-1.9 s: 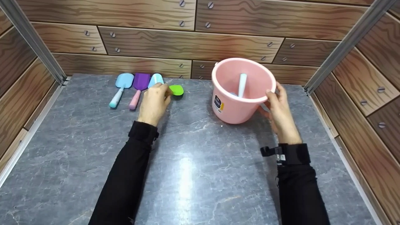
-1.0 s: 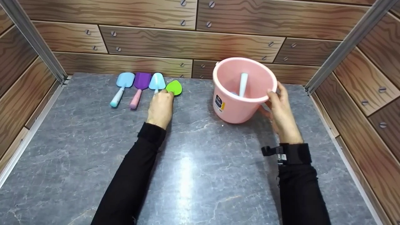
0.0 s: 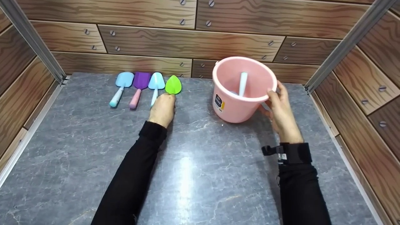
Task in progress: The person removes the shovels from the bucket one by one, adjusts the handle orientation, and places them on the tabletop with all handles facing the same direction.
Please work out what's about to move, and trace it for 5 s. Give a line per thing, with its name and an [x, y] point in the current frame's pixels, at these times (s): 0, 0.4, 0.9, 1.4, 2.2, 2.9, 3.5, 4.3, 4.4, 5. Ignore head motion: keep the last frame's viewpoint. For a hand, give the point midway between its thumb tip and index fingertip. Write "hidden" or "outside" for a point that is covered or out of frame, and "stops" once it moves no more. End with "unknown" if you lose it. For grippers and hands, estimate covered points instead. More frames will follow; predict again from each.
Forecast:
pink plastic bucket: [243, 89] [243, 89] [243, 89] [243, 90] [239, 93] [237, 97] stops
left hand: [179, 108] [178, 105] [178, 106] [178, 105] [191, 97] [216, 93] [230, 98] [238, 109] stops
right hand: [277, 89] [276, 89] [277, 89] [276, 89] [272, 94] [270, 99] stops

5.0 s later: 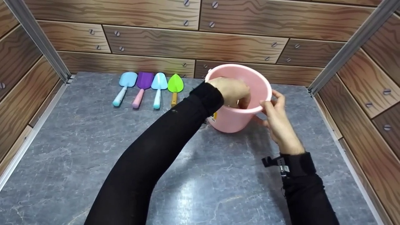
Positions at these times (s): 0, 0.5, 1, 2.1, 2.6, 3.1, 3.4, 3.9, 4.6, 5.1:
purple shovel with pink handle: hidden hidden hidden [226, 101] [225, 98] [224, 98] [223, 96] [225, 97] [230, 96] [233, 92]
left hand: [241, 113] [243, 110] [245, 106] [235, 92] [232, 89] [229, 86] [229, 86] [230, 89] [236, 90] [240, 90]

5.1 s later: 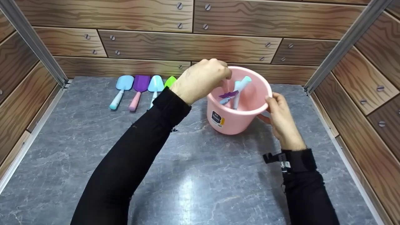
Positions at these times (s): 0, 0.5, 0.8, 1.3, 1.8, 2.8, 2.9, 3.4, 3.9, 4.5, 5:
pink plastic bucket: [238, 100] [244, 97] [251, 96] stops
purple shovel with pink handle: [227, 92] [227, 87] [230, 77] [212, 70] [202, 77] [193, 97] [193, 97] [192, 102] [193, 100] [188, 97] [188, 95]
left hand: [233, 91] [232, 87] [230, 76] [213, 73] [203, 80] [195, 98] [195, 99] [192, 103] [193, 108] [192, 111] [193, 113]
right hand: [270, 99] [278, 98] [285, 97] [288, 95] [282, 97] stops

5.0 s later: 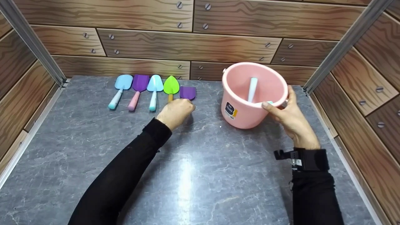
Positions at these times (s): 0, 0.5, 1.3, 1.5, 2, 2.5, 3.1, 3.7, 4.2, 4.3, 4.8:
purple shovel with pink handle: [188, 95] [188, 94] [188, 89] [187, 88] [186, 87] [188, 87] stops
left hand: [193, 113] [194, 112] [194, 112] [193, 111] [193, 105] [193, 106] [194, 109] [196, 105] [200, 101] [201, 99] [207, 92]

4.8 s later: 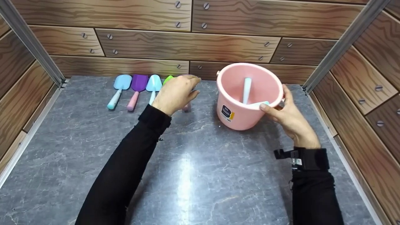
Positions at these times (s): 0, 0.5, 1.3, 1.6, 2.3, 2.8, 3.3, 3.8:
pink plastic bucket: [248, 96] [245, 97] [239, 101] [236, 103] [228, 109] stops
light blue pointed shovel: [260, 104] [260, 104] [260, 104] [260, 104] [260, 104] [237, 115] [236, 117] [234, 120]
left hand: [205, 91] [222, 88] [231, 94] [229, 94] [241, 111] [249, 116] stops
right hand: [276, 98] [273, 99] [266, 102] [263, 103] [257, 106] stops

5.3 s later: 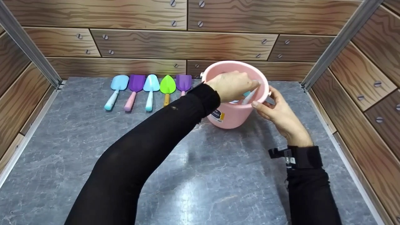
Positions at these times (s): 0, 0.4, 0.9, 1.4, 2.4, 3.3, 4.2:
light blue pointed shovel: [241, 97] [235, 92] [233, 83] [228, 76] [214, 64] [186, 69] [175, 90]
left hand: [250, 97] [244, 93] [237, 87] [231, 80] [210, 77] [180, 86] [177, 105]

